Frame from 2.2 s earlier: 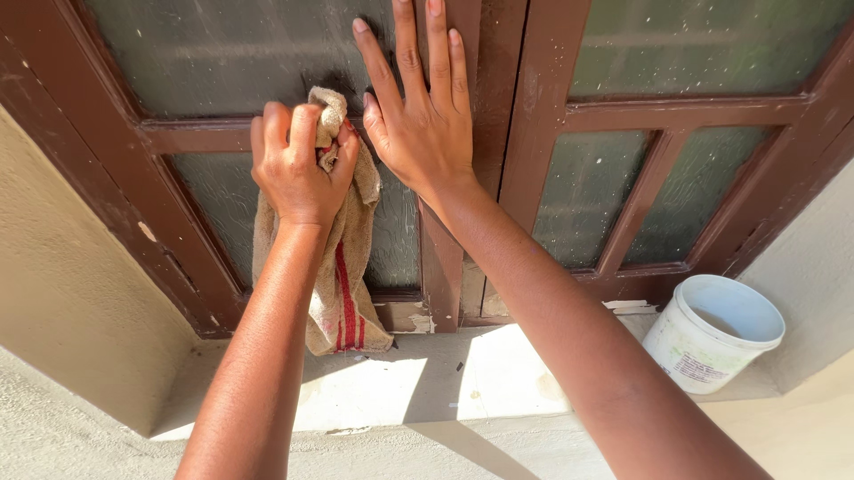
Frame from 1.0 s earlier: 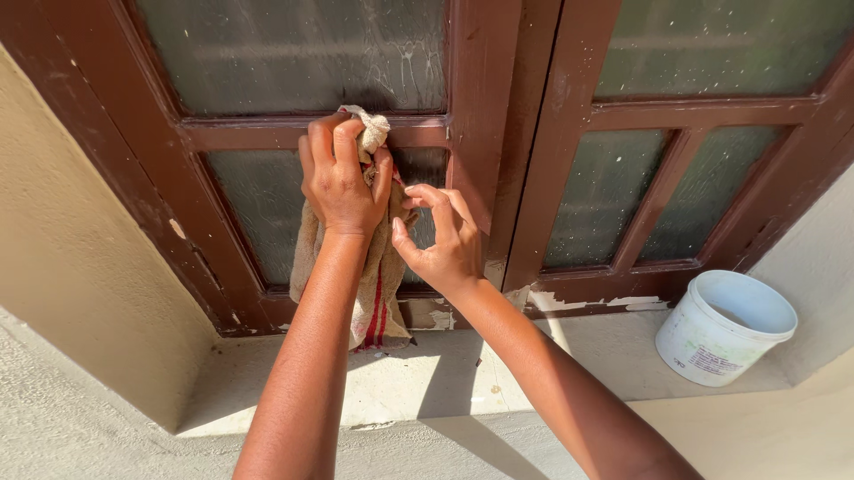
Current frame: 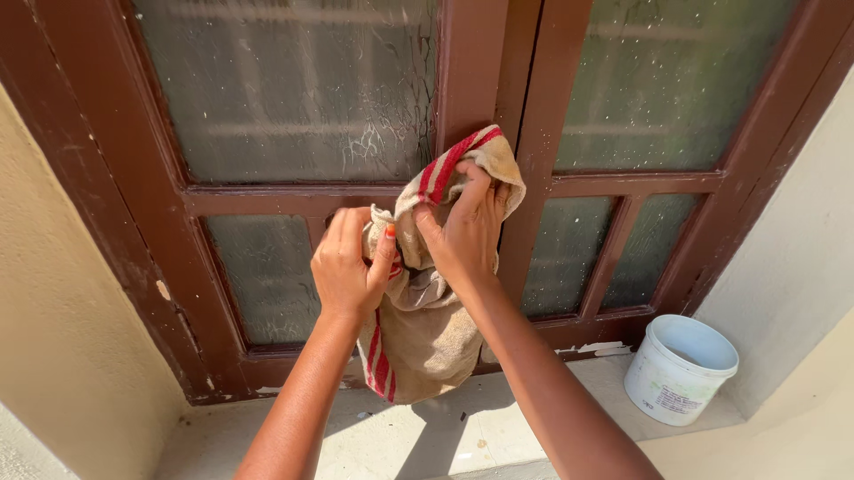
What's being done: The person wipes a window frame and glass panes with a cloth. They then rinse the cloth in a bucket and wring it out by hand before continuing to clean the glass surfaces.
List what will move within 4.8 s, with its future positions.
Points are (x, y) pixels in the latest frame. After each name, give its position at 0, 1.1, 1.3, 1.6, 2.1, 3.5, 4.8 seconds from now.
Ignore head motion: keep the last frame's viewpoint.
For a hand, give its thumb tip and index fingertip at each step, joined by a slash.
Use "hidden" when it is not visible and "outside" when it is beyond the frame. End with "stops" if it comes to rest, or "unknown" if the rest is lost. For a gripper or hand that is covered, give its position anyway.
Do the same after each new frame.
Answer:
beige cloth with red stripes: (430, 283) (438, 177) (433, 178) (429, 181) (436, 194) (441, 226) (413, 233)
left hand: (392, 227)/(374, 218) (357, 210)/(357, 172) (356, 212)/(355, 173) (354, 212)/(352, 173) (353, 213)/(355, 172) (359, 218)/(361, 179) (233, 226)/(207, 179)
right hand: (413, 205)/(464, 163) (416, 28)/outside (418, 31)/outside (415, 31)/outside (423, 40)/outside (432, 84)/(471, 14) (381, 100)/(422, 54)

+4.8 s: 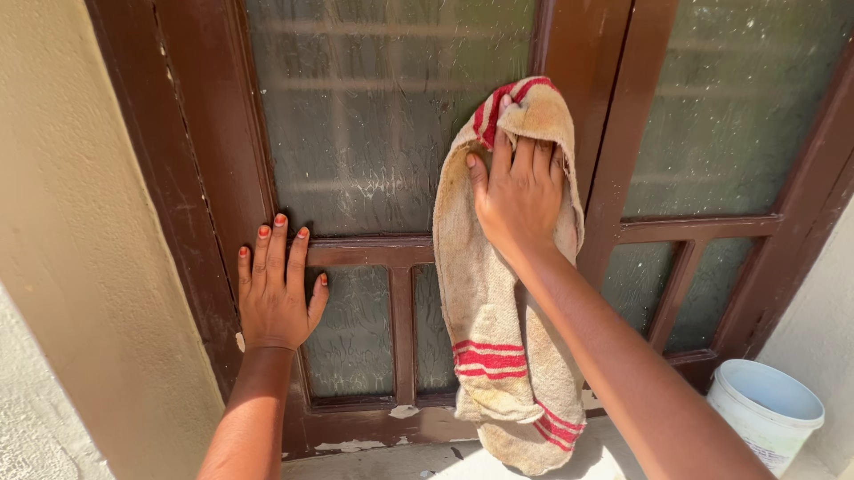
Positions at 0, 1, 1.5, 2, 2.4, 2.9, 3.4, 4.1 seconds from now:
beige cloth with red stripes: (496, 280) (439, 233) (384, 258) (363, 275) (370, 333) (394, 346) (463, 362) (519, 398)
left hand: (319, 275)/(302, 231) (317, 275)/(304, 231) (319, 278)/(281, 233) (320, 289)/(276, 231) (301, 270)/(284, 235) (367, 363)/(321, 314) (399, 372)/(395, 352) (468, 319)/(460, 317)
right hand: (469, 159)/(506, 120) (400, 79)/(438, 22) (314, 168)/(320, 100) (284, 185)/(279, 138) (321, 260)/(322, 244) (374, 279)/(348, 255) (464, 292)/(452, 253) (548, 338)/(538, 307)

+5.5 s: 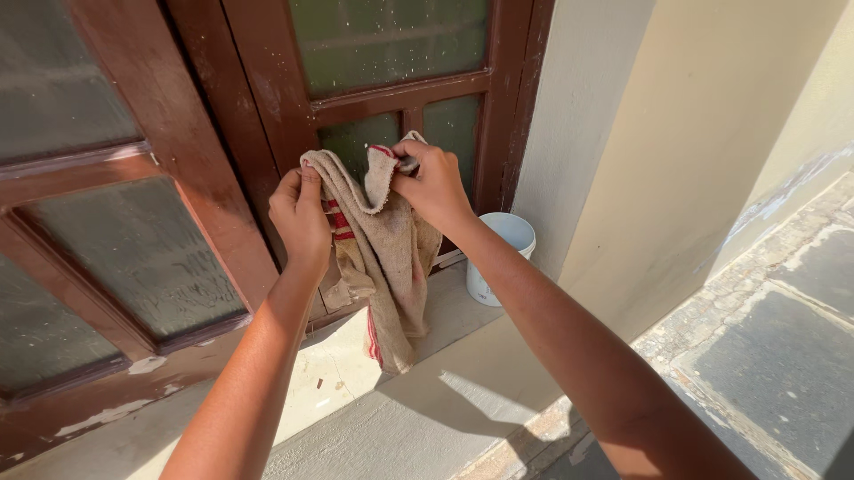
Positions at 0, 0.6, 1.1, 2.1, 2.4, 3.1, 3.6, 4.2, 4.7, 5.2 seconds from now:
beige cloth with red stripes: (384, 247) (510, 128) (499, 227) (487, 241) (488, 247) (483, 267) (489, 258) (495, 241) (488, 266) (497, 261)
left hand: (307, 162)/(325, 177) (443, 55)/(458, 64) (485, 181)/(476, 179) (474, 244)/(488, 204) (459, 237)/(462, 211) (452, 234)/(458, 210) (446, 240)/(449, 218) (455, 240)/(457, 219) (450, 244)/(451, 225) (449, 247)/(451, 228)
right hand: (387, 173)/(387, 154) (528, 20)/outside (511, 194)/(508, 180) (504, 256)/(501, 239) (493, 251)/(488, 227) (479, 261)/(477, 261) (490, 257)/(481, 253) (499, 227)/(484, 214) (491, 266)/(479, 266) (494, 261)/(486, 257)

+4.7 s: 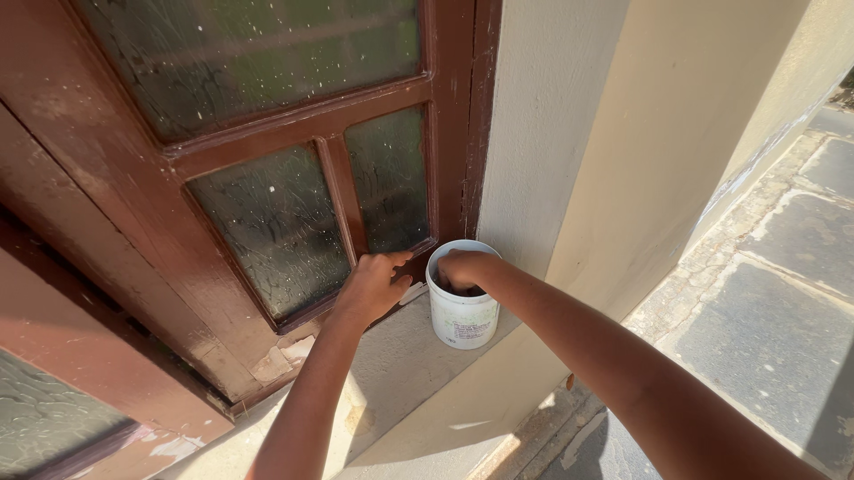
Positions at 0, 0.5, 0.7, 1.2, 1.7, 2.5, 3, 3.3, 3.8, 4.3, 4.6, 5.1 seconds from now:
beige cloth with red stripes: (460, 289) (470, 288) (458, 282) (451, 288) (460, 287) (470, 243) (460, 224) (473, 221) (457, 246) (470, 229) (478, 216) (475, 215)
left hand: (407, 282)/(408, 256) (407, 287)/(408, 260) (410, 286)/(410, 260) (406, 292)/(406, 267) (402, 281)/(402, 257) (453, 289)/(438, 238) (466, 284)/(449, 267) (452, 267)/(443, 262) (444, 230)/(442, 219) (459, 195)/(462, 180) (464, 172)/(470, 158) (464, 172)/(471, 152)
right hand: (464, 290)/(450, 290) (466, 288)/(457, 283) (463, 284)/(445, 279) (444, 284)/(445, 282) (465, 281)/(457, 282) (471, 185)/(454, 177) (468, 126)/(460, 118) (514, 151)/(517, 150) (488, 299)/(475, 263) (469, 275)/(465, 242) (474, 249)/(477, 217) (463, 266)/(465, 230)

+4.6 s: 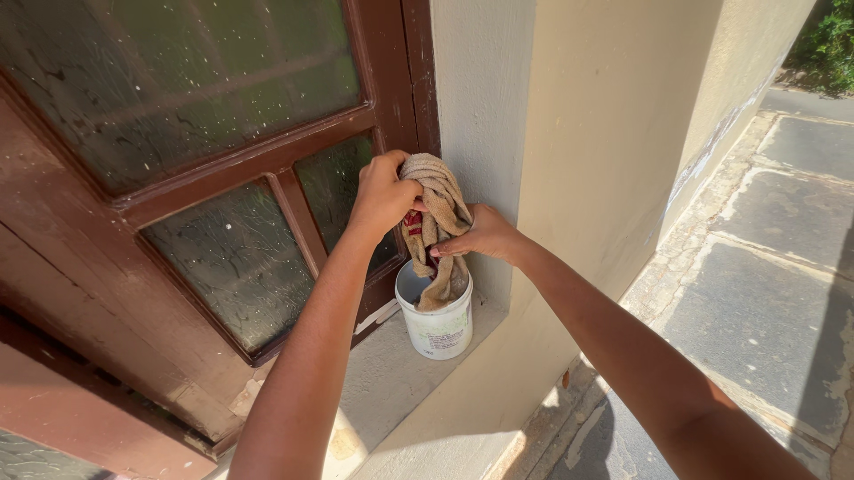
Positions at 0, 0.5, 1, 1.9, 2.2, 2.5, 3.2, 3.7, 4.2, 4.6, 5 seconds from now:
beige cloth with red stripes: (435, 224) (432, 224) (408, 239) (420, 222) (419, 224) (419, 226) (395, 246) (417, 243) (426, 233) stops
left hand: (413, 185)/(419, 170) (412, 185)/(418, 165) (365, 231)/(367, 210) (392, 193)/(395, 179) (385, 195)/(386, 181) (383, 199)/(382, 184) (350, 271)/(340, 243) (395, 246)/(398, 252) (417, 244)/(430, 241) (435, 254)/(441, 240) (455, 265)/(443, 236)
right hand: (434, 257)/(437, 224) (427, 274)/(429, 238) (435, 255)/(427, 226) (427, 262)/(414, 230) (428, 264)/(414, 230) (417, 278)/(410, 236) (418, 266)/(401, 215) (407, 221)/(404, 199) (420, 208)/(412, 190) (425, 213)/(415, 196) (420, 207)/(411, 192)

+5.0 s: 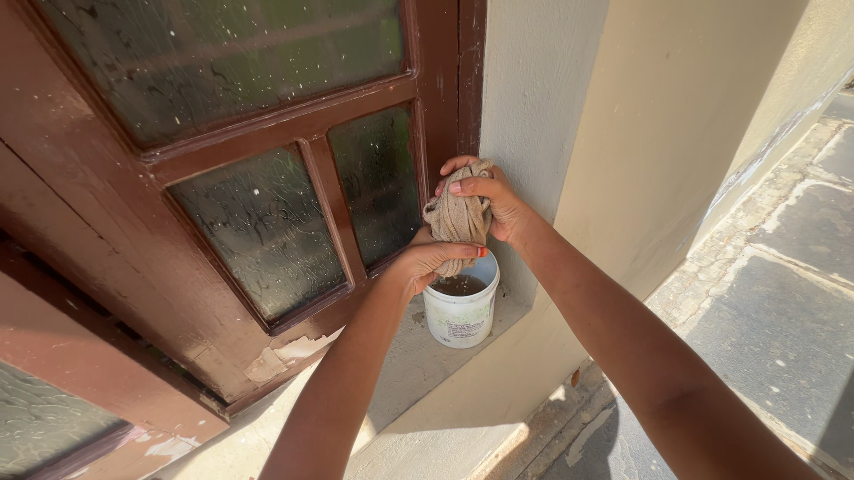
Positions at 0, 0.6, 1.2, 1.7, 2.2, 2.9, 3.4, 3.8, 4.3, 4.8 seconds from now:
beige cloth with red stripes: (459, 217) (459, 217) (449, 215) (463, 217) (472, 208) (470, 217) (459, 217) (452, 214) (477, 214) (474, 217)
left hand: (482, 254)/(471, 223) (490, 250)/(473, 231) (494, 249)/(465, 241) (495, 254)/(464, 224) (492, 245)/(491, 229) (501, 242)/(490, 230) (500, 244)/(470, 230) (489, 247)/(469, 235) (490, 230)/(486, 219) (424, 196)/(500, 211)
right hand: (455, 189)/(446, 173) (445, 193)/(447, 187) (435, 196)/(453, 179) (445, 185)/(451, 184) (487, 182)/(447, 151) (439, 205)/(451, 189) (439, 205)/(448, 186) (442, 205)/(446, 178) (456, 185)/(470, 175) (465, 178)/(481, 162)

